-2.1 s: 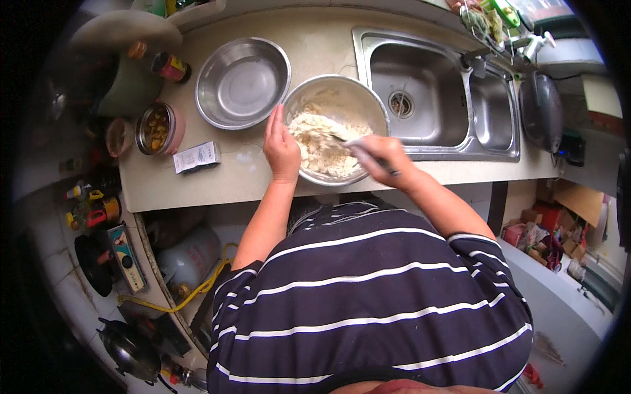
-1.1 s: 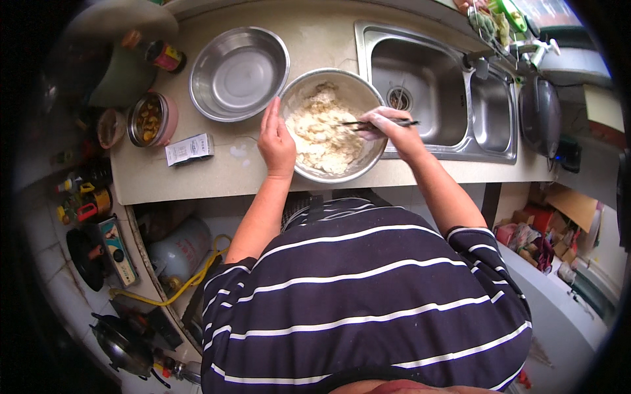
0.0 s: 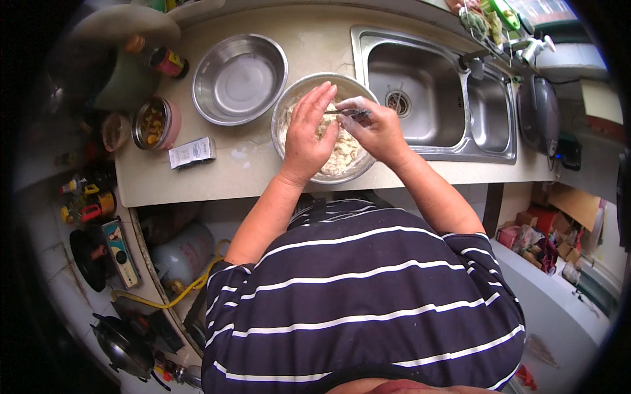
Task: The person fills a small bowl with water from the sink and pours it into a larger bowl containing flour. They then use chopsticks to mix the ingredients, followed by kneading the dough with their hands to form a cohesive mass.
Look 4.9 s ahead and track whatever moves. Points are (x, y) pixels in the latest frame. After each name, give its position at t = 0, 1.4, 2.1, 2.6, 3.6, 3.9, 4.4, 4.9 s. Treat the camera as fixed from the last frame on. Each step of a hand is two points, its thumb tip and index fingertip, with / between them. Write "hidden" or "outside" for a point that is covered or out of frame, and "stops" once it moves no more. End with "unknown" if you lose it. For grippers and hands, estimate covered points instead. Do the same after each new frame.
pair of black chopsticks: (340, 112) (288, 92) (288, 100) (260, 102) (375, 92) (388, 92) stops
steel mixing bowl with dough: (326, 128) (326, 128) (326, 128) (326, 128) (328, 124) (339, 122) (331, 127) (329, 128)
shaggy white dough: (333, 146) (333, 146) (333, 146) (333, 146) (362, 112) (369, 103) (358, 124) (324, 144)
left hand: (335, 126)/(337, 94) (282, 74)/(275, 64) (276, 86)/(266, 83) (215, 90)/(211, 86) (413, 95)/(417, 93) (395, 118)/(396, 118) (309, 104)/(302, 85) (277, 121)/(272, 113)
right hand: (344, 119)/(343, 109) (333, 127)/(331, 104) (311, 126)/(315, 114) (324, 130)/(324, 120) (335, 159)/(328, 153) (353, 160)/(344, 151) (363, 123)/(357, 120) (294, 139)/(297, 126)

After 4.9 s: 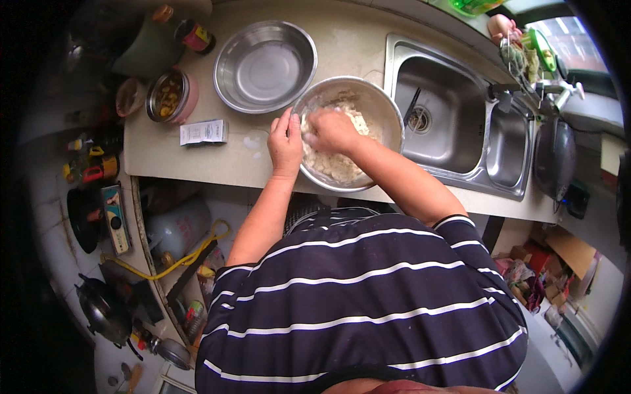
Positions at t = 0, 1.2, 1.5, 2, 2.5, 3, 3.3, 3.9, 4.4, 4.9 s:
shaggy white dough: (340, 150) (340, 133) (336, 142) (339, 132) (333, 138) (335, 144) (338, 140) (337, 146) stops
left hand: (296, 117)/(293, 108) (301, 110)/(300, 102) (297, 107)/(295, 99) (302, 107)/(300, 99) stops
right hand: (310, 137)/(315, 124) (342, 165)/(324, 162) (329, 134)/(314, 116) (353, 171)/(330, 164) (343, 128)/(341, 100) (321, 157)/(323, 139) (332, 124)/(341, 107) (320, 116)/(325, 114) (322, 111)/(332, 106) (323, 113)/(323, 105)

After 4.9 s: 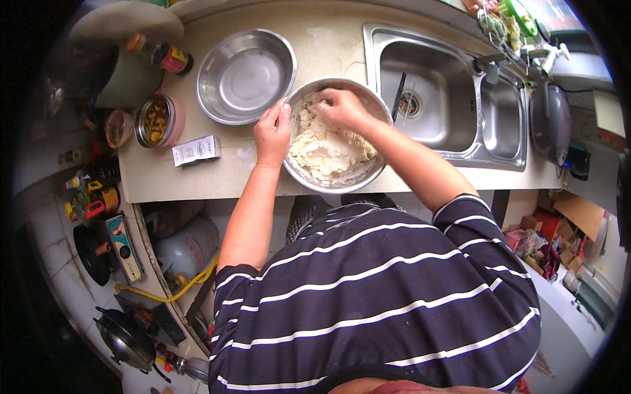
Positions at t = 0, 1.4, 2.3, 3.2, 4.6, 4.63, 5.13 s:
shaggy white dough: (330, 146) (335, 155) (328, 152) (334, 132) (331, 131) (332, 131) (333, 122)
right hand: (311, 113)/(309, 105) (303, 133)/(311, 126) (314, 120)/(323, 118) (339, 112)/(336, 95) (345, 160)/(356, 129) (339, 163)/(354, 131) (312, 148)/(309, 127)

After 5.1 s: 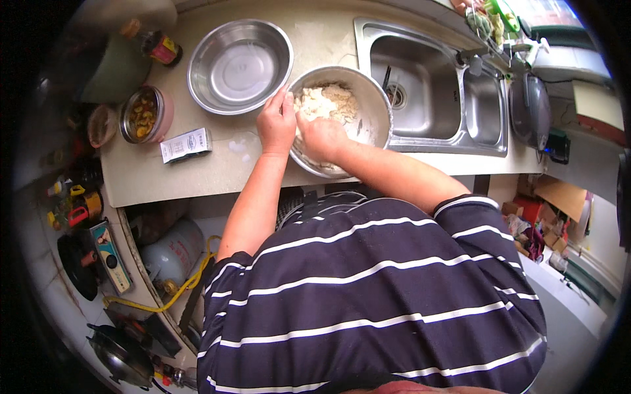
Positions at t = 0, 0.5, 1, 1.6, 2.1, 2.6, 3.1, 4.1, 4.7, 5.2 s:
steel mixing bowl with dough: (337, 121) (338, 120) (337, 122) (338, 122) (335, 129) (336, 130) (332, 119) (334, 137) (334, 134) (336, 138)
shaggy white dough: (326, 112) (324, 122) (319, 131) (318, 127) (329, 130) (320, 141) (320, 131) (325, 142) (328, 139) (331, 146)
left hand: (289, 94)/(286, 86) (290, 95)/(288, 84) (290, 94)/(288, 85) (293, 95)/(290, 85) (296, 93)/(293, 84) (298, 91)/(298, 83) (291, 96)/(283, 79) (290, 111)/(286, 101) (289, 106)/(284, 96) (295, 105)/(292, 94)
right hand: (306, 138)/(302, 117) (334, 120)/(333, 99) (316, 139)/(318, 117) (319, 119)/(313, 94) (338, 103)/(336, 94) (338, 163)/(321, 147) (313, 120)/(306, 101) (333, 163)/(318, 156) (331, 117)/(314, 101) (335, 161)/(318, 155)

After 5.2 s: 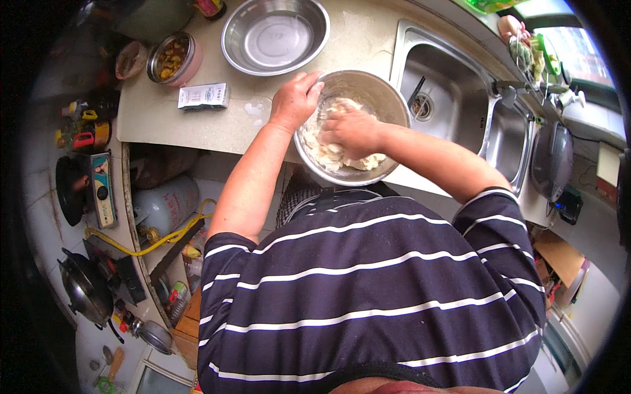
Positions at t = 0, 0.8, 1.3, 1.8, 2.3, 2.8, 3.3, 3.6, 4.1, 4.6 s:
steel mixing bowl with dough: (352, 127) (350, 117) (352, 115) (352, 109) (352, 115) (354, 118) (353, 120) stops
shaggy white dough: (344, 133) (352, 115) (352, 113) (352, 101) (355, 104) stops
left hand: (319, 83)/(320, 73) (317, 76)/(315, 65) (316, 77)/(315, 66) (313, 74)/(311, 62) (316, 73)/(315, 63) (323, 76)/(322, 65) (323, 77)/(323, 67) (324, 75)/(323, 65) (320, 69)/(320, 63) (315, 70)/(316, 64)
right hand: (345, 149)/(329, 140) (336, 93)/(338, 74) (356, 120)/(346, 106) (358, 153)/(359, 150) (326, 140)/(324, 136) (325, 143)/(325, 140) (335, 163)/(332, 160) (312, 143)/(312, 138) (318, 149)/(311, 140) (312, 142)/(307, 131)

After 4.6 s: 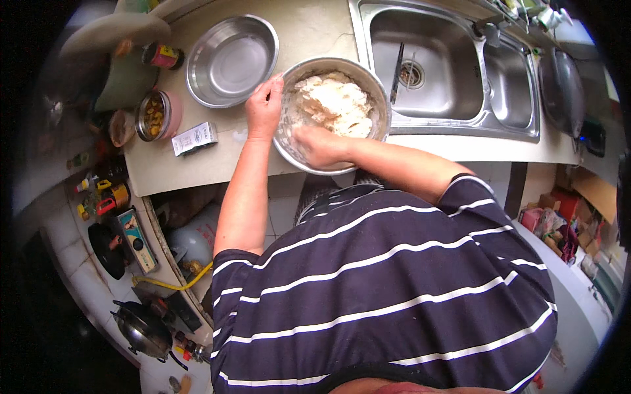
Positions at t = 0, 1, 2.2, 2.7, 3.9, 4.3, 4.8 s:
shaggy white dough: (334, 103) (337, 106) (337, 129) (339, 112) (324, 118) (336, 104) (334, 120)
left hand: (280, 81)/(279, 74) (287, 79)/(285, 73) (290, 93)/(283, 85) (291, 90)/(285, 82) stops
right hand: (305, 148)/(297, 139) (311, 134)/(311, 128) (312, 125)/(315, 102) (335, 151)/(319, 147) (349, 122)/(325, 104) (318, 153)/(316, 149) (328, 97)/(330, 90)

